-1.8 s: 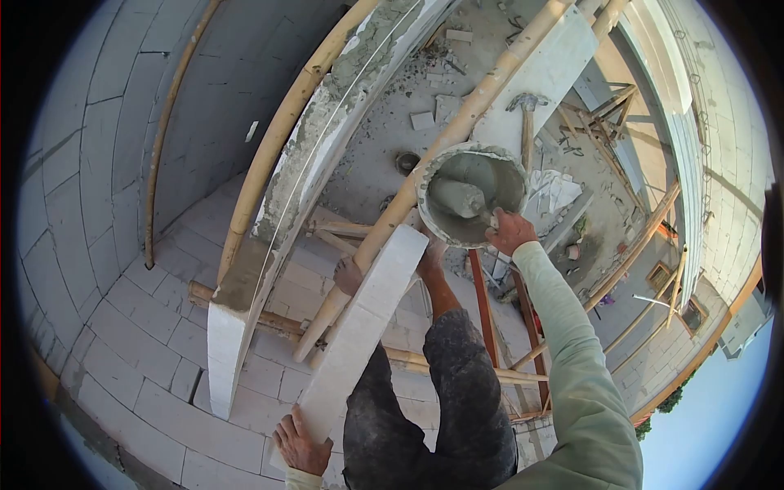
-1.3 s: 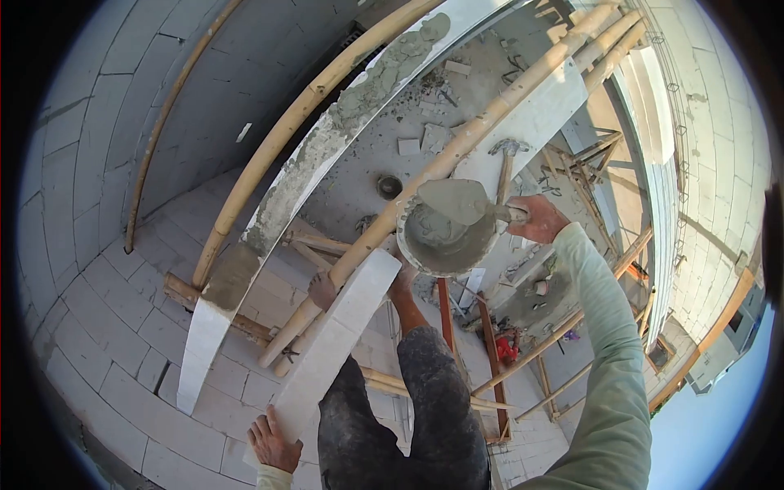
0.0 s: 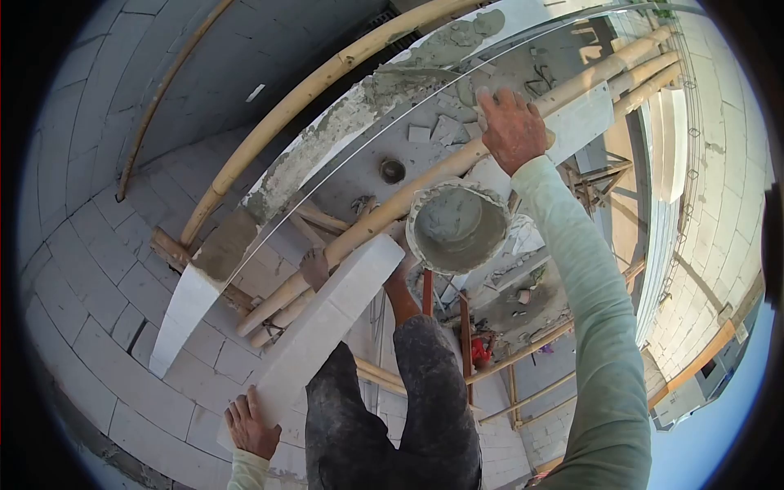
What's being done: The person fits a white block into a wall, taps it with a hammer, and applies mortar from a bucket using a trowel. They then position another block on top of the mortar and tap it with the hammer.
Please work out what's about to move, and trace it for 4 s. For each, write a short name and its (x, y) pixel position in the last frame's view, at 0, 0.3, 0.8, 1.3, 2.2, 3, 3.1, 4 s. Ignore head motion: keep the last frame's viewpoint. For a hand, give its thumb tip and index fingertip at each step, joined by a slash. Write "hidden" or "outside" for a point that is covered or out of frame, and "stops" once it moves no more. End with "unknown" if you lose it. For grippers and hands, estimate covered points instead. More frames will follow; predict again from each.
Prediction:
mortar trowel with wooden handle: (456, 86) (459, 107) (478, 245) (447, 269) (451, 232) (440, 178) (425, 148) (284, 189)
large white block: (317, 328) (312, 334) (316, 312) (313, 339) (323, 338) (316, 339) (315, 337) (303, 329)
left hand: (268, 422)/(249, 386) (267, 424)/(247, 385) (254, 413)/(234, 366) (270, 415)/(236, 359) (284, 428)/(256, 368) (294, 433)/(263, 378) stops
right hand: (493, 117)/(485, 99) (490, 160)/(495, 134) (484, 280)/(496, 266) (440, 303)/(451, 295) (459, 257)/(470, 242) (482, 212)/(480, 181) (466, 176)/(466, 145) (328, 208)/(314, 194)

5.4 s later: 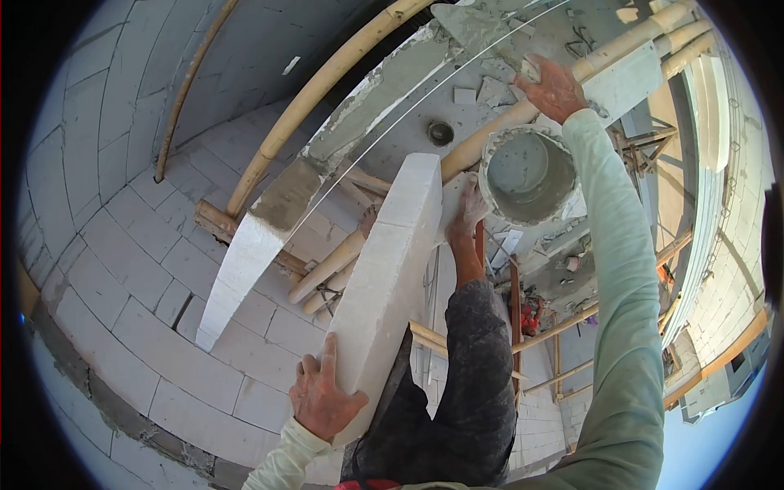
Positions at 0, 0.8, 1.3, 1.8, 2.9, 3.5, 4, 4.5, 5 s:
mortar trowel with wooden handle: (488, 37) (520, 179) (530, 193) (378, 192) (327, 221) (302, 235) (505, 248) (526, 192) (526, 192)
large white block: (386, 284) (393, 284) (390, 281) (378, 289) (381, 262) (382, 266) (383, 290) (386, 288) (392, 310)
left hand: (355, 396)/(325, 336) (353, 395)/(322, 331) (351, 392)/(320, 330) (363, 397)/(334, 343) (356, 395)/(326, 341) (352, 392)/(327, 341) (345, 393)/(321, 335) (352, 394)/(327, 336) (347, 426)/(332, 379)
right hand: (513, 76)/(526, 55) (522, 201)/(531, 192) (541, 229)/(546, 213) (415, 243)/(419, 213) (338, 299)/(349, 253) (339, 340)/(339, 285) (483, 314)/(504, 276) (457, 233)/(442, 199) (435, 288)/(397, 268)

